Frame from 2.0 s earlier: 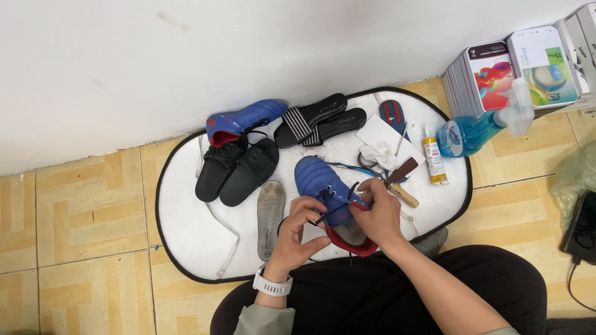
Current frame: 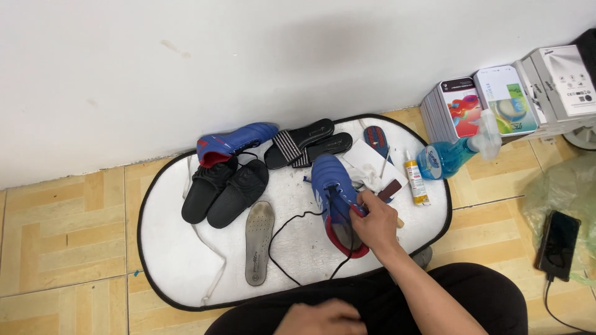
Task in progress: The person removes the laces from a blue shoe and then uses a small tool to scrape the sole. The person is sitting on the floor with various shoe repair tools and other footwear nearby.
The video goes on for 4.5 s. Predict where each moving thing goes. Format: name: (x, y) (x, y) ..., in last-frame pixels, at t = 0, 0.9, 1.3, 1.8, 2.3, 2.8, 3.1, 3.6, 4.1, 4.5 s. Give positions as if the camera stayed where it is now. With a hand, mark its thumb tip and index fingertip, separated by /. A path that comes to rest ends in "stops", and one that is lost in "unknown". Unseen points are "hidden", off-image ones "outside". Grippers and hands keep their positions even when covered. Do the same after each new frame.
blue soccer shoe with red lining: (338, 202) (314, 219) (316, 223) (315, 222) (319, 221) (318, 220) (322, 223) (324, 226) (327, 228) (312, 217)
black shoelace: (274, 244) (309, 226) (311, 232) (313, 232) (310, 230) (324, 238) (320, 242) (311, 224) (321, 218) (352, 212)
left hand: (332, 310)/(353, 303) (314, 241)/(315, 243) (302, 239)/(311, 240) (296, 234)/(310, 231) (310, 243)/(312, 234) (307, 242)/(320, 226) (287, 236)/(316, 224) (287, 241)/(302, 209) (322, 244)/(311, 233) (305, 232)/(298, 229)
right hand: (354, 209)/(359, 206) (337, 234)/(335, 227) (341, 231)/(334, 223) (339, 229)/(333, 224) (340, 228)/(336, 224) (336, 234)/(337, 231) (337, 229)/(338, 228) (337, 226)/(338, 226) (323, 221)/(328, 231) (361, 202)/(354, 209)

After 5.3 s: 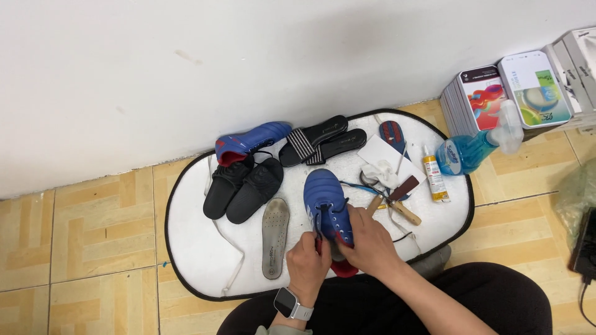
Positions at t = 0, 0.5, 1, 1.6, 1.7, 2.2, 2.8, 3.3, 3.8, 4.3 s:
blue soccer shoe with red lining: (330, 214) (333, 219) (323, 227) (322, 227) (324, 224) (323, 229) (323, 230) (329, 229) (335, 224) (339, 222)
black shoelace: (324, 212) (324, 212) (314, 228) (320, 231) (320, 231) (320, 231) (323, 229) (310, 236) stops
left hand: (323, 239)/(316, 236) (297, 243)/(290, 218) (318, 231)/(318, 229) (326, 240)/(317, 247) (326, 243)/(319, 245) (316, 246)/(321, 242) (314, 239)/(321, 241) (300, 236)/(302, 220) (288, 250)/(295, 220) (306, 263)/(296, 228)
right hand: (341, 243)/(350, 205) (351, 232)/(354, 202) (339, 246)/(331, 216) (348, 237)/(328, 219) (349, 236)/(329, 218) (345, 238)/(329, 219) (345, 239)/(330, 220) (346, 237)/(332, 216) (354, 229)/(340, 207) (358, 228)/(346, 207)

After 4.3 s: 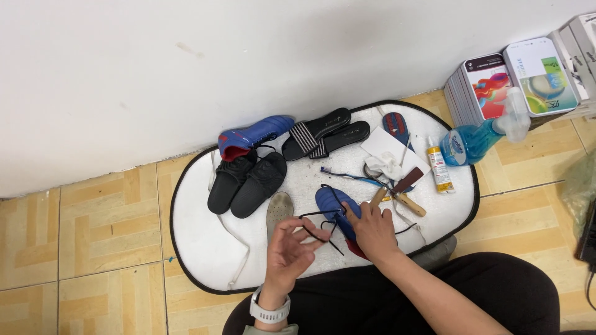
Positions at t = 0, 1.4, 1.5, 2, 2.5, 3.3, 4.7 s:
blue soccer shoe with red lining: (341, 216) (334, 221) (330, 221) (329, 225) (331, 229) (328, 228) (353, 210)
black shoelace: (314, 225) (304, 221) (296, 218) (312, 228) (323, 210) (311, 208) (265, 248)
left hand: (308, 255)/(298, 221) (282, 212)/(288, 219) (268, 213)/(274, 219) (308, 234)/(311, 224) (329, 223)/(332, 233) (325, 228)/(323, 224) (175, 309)/(163, 322)
right hand: (361, 221)/(348, 200) (351, 223)/(340, 211) (349, 222)/(338, 211) (350, 227)/(332, 214) (346, 230)/(332, 220) (345, 239)/(334, 210) (374, 203)/(369, 190)

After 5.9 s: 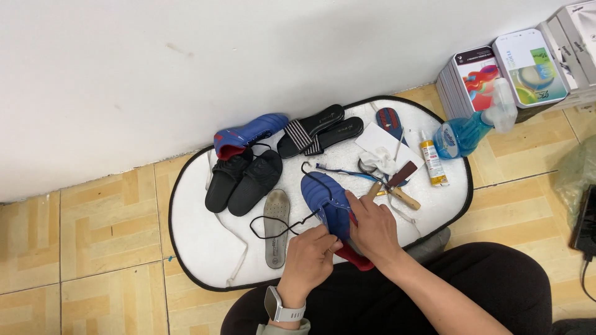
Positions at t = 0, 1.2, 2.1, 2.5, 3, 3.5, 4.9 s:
blue soccer shoe with red lining: (333, 212) (327, 219) (344, 214) (344, 213) (333, 220) (377, 199) (322, 223)
black shoelace: (284, 228) (278, 224) (304, 220) (299, 219) (274, 219) (203, 239) (250, 247)
left hand: (335, 245)/(334, 249) (323, 222)/(323, 221) (329, 272)/(329, 271) (320, 291)/(331, 294) (312, 228)/(305, 209) (138, 253)/(136, 250) (309, 232)/(308, 216)
right hand: (353, 214)/(349, 191) (346, 224)/(338, 204) (362, 203)/(359, 192) (365, 201)/(362, 190) (353, 213)/(345, 198) (395, 195)/(393, 182) (330, 239)/(339, 251)

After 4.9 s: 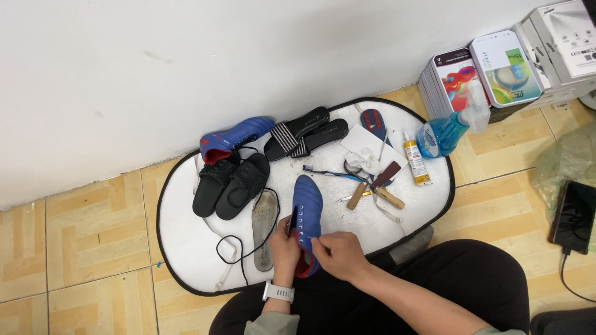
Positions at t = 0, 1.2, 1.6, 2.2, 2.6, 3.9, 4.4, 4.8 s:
blue soccer shoe with red lining: (306, 223) (295, 224) (293, 225) (319, 224) (308, 216) (307, 200) stops
roll of black tape: (353, 167) (353, 167) (353, 167) (353, 167) (351, 166) (318, 216) stops
left hand: (295, 233)/(294, 217) (298, 228)/(284, 206) (300, 225)/(290, 206) (313, 239)/(298, 214) (308, 227)/(299, 210) (321, 230)/(322, 220) (322, 228)/(324, 216) (314, 228)/(329, 229)
right hand: (315, 239)/(323, 251) (299, 252)/(311, 210) (309, 239)/(307, 210) (322, 217)/(331, 202) (354, 181)/(348, 176) (336, 222)/(324, 216) (335, 229)/(331, 228) (329, 239)/(329, 230)

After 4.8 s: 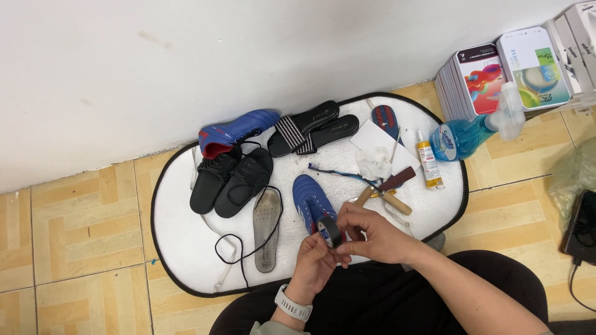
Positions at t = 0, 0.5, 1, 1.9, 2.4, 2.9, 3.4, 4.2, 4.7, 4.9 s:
roll of black tape: (330, 233) (340, 223) (342, 229) (333, 231) (331, 232) (331, 231) (334, 228) (319, 220) stops
left hand: (321, 237)/(337, 239) (345, 246)/(331, 208) (351, 252)/(341, 212) (345, 251)/(339, 235) (326, 243)/(334, 238) (334, 242)/(339, 238) (329, 240)/(337, 234) (325, 237)/(327, 232) (327, 243)/(324, 240) (328, 242)/(325, 241)
right hand: (338, 251)/(339, 242) (346, 212)/(343, 229) (346, 210)/(348, 232) (336, 230)/(329, 221) (347, 209)/(326, 226) (341, 222)/(328, 222) (333, 232)/(327, 220) (331, 235)/(326, 209) (334, 241)/(329, 233) (338, 242)/(340, 240)

